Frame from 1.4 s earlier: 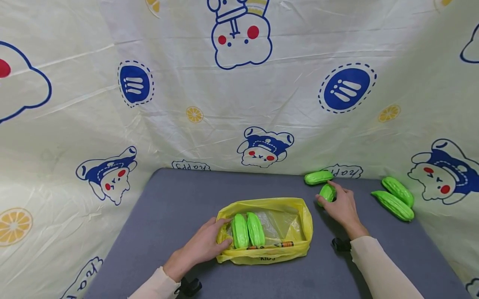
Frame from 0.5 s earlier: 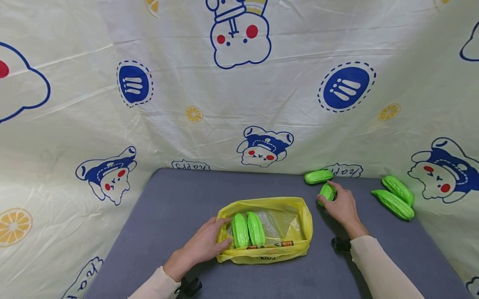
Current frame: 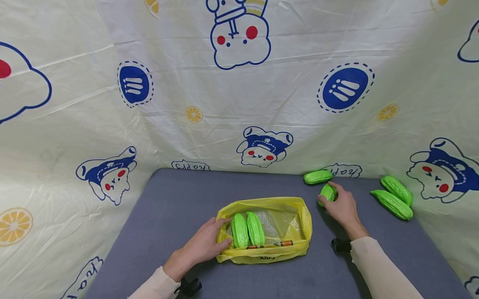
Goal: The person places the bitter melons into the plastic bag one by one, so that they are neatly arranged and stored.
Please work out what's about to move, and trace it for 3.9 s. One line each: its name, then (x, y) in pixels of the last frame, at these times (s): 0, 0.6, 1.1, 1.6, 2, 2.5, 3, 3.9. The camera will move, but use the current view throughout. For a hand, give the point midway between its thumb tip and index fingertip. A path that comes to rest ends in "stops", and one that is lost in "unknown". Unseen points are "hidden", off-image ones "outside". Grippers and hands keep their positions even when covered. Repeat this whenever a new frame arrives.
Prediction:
green bitter melon: (327, 194) (327, 196) (327, 196) (327, 199) (327, 202) (325, 204) (322, 207) (315, 207)
right hand: (332, 188) (333, 188) (332, 190) (332, 193) (332, 196) (331, 198) (326, 201) (318, 203)

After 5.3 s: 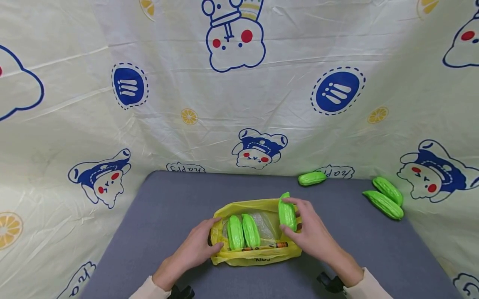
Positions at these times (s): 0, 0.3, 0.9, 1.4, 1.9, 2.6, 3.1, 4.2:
green bitter melon: (287, 214) (281, 219) (276, 223) (274, 225) (269, 229) stops
right hand: (289, 212) (283, 216) (276, 221) (275, 222) (273, 228) (275, 227) (280, 220) (293, 203)

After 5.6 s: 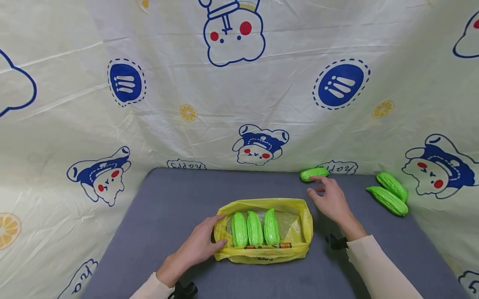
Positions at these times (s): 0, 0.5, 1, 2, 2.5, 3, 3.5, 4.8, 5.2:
green bitter melon: (314, 174) (314, 174) (314, 174) (314, 174) (314, 177) (316, 181) (318, 184) (317, 190) (315, 190)
right hand: (316, 183) (318, 179) (319, 176) (317, 173) (319, 175) (322, 178) (323, 181) stops

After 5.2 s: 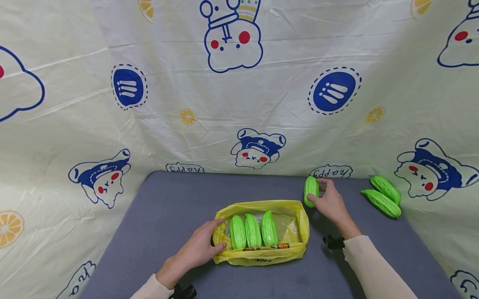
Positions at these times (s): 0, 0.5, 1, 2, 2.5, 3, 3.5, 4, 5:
green bitter melon: (311, 191) (312, 189) (310, 188) (303, 196) (298, 203) (294, 208) (290, 214) (288, 220) (283, 227)
right hand: (321, 186) (320, 184) (318, 183) (309, 191) (303, 198) (298, 202) (293, 209) (291, 215) (292, 221)

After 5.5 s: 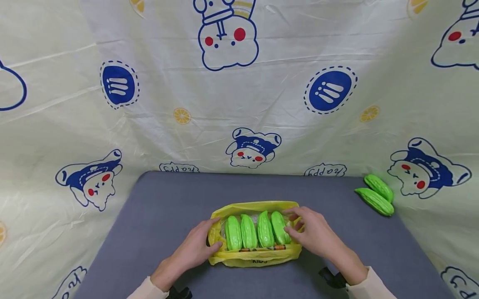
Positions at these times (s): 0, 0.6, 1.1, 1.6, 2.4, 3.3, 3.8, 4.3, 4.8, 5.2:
green bitter melon: (376, 201) (376, 201) (376, 201) (376, 201) (376, 201) (374, 201) (368, 201) (358, 202) (351, 203) (344, 202)
right hand: (290, 221) (303, 216) (317, 207) (338, 202) (370, 195) (377, 197) (371, 197) (362, 197) (355, 198) (349, 198)

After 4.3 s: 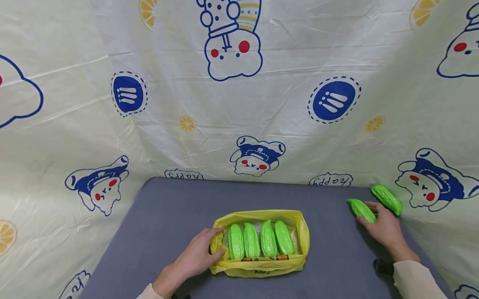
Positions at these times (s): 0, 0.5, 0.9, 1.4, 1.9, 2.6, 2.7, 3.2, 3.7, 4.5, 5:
green bitter melon: (364, 212) (357, 213) (350, 212) (342, 212) (333, 214) (325, 215) (324, 216) (320, 217) (316, 216) (310, 213) (302, 215)
right hand: (369, 207) (362, 208) (355, 208) (346, 208) (337, 210) (328, 210) (327, 211) (323, 212) (319, 211) (314, 208) (306, 210)

